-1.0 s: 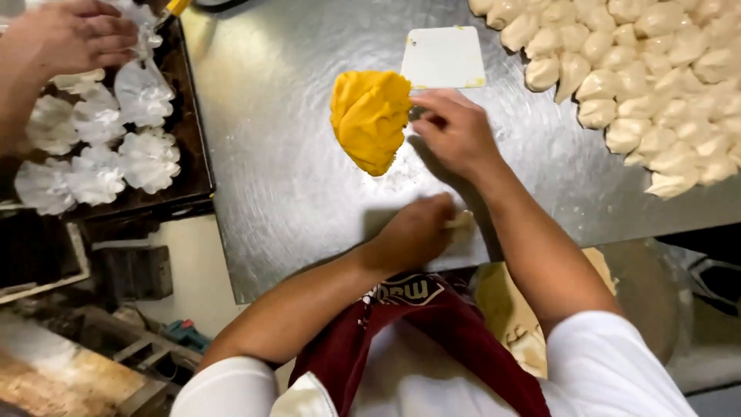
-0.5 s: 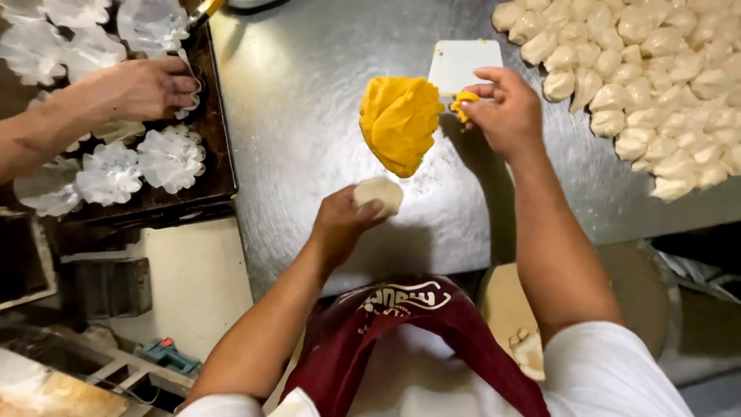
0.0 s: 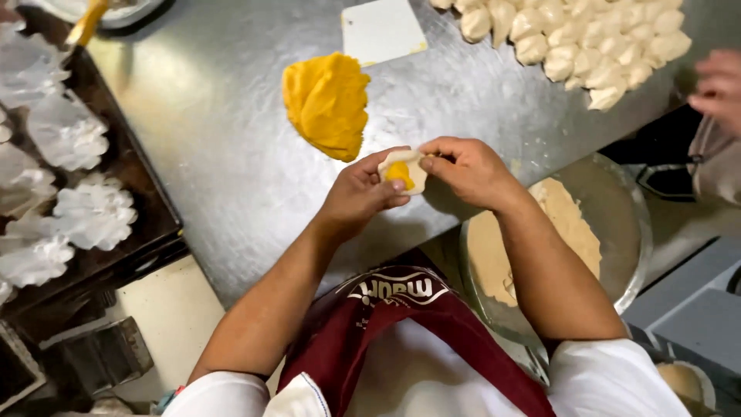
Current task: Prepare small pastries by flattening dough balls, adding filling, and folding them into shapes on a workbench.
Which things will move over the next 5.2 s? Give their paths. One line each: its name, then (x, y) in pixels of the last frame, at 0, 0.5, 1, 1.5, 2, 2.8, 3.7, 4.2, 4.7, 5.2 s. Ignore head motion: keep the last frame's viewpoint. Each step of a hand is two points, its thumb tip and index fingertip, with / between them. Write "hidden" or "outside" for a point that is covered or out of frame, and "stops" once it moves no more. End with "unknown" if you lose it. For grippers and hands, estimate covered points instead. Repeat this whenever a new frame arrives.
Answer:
pale dough piece: (403, 170) (461, 141) (467, 138) (466, 149) (471, 148) (468, 155) hidden hidden hidden hidden
small lump of yellow filling: (398, 175) (461, 140) hidden hidden hidden hidden hidden hidden hidden hidden
pale dough piece: hidden hidden hidden hidden hidden hidden hidden hidden (486, 150) (447, 174)
left hand: (402, 173)/(401, 147) (464, 161)/(459, 125) (474, 190)/(481, 142) (467, 217)/(480, 173) (454, 195)/(464, 169) (458, 170)/(463, 148) (416, 190)/(416, 176) (428, 180)/(424, 164) (410, 182)/(410, 165) (445, 168)/(431, 148)
right hand: (424, 164)/(418, 153) (478, 150)/(474, 135) (479, 140)/(477, 107) (443, 90)/(441, 63) (457, 189)/(460, 167) (475, 159)/(472, 146) (427, 110)/(455, 65) (621, 43)/(634, 17) (506, 136)/(513, 124) (453, 90)/(437, 71)

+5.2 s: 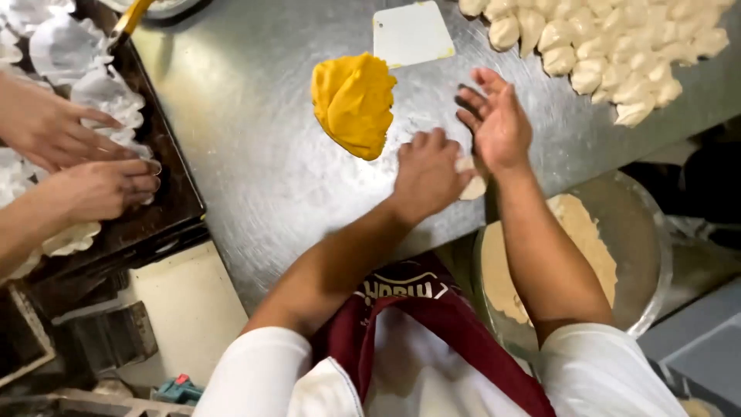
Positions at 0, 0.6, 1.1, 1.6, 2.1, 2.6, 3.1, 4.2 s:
pale dough piece: (470, 180) (342, 199) (400, 159) (460, 150) (472, 152) (450, 155) (475, 143) (467, 170)
small lump of yellow filling: hidden hidden (397, 166) (463, 151) hidden hidden hidden hidden
left hand: (469, 173)/(455, 153) (339, 202)/(336, 191) (387, 149)/(398, 145) (468, 176)/(446, 127) (466, 164)/(473, 146) (481, 211)/(473, 169) (453, 201)/(460, 170) (456, 185)/(467, 154)
right hand: (483, 97)/(468, 78) (380, 126)/(384, 106) (418, 163)/(403, 135) (474, 163)/(468, 134) (480, 155)/(481, 127) (438, 115)/(449, 77) (448, 194)/(462, 165) (477, 173)/(474, 156)

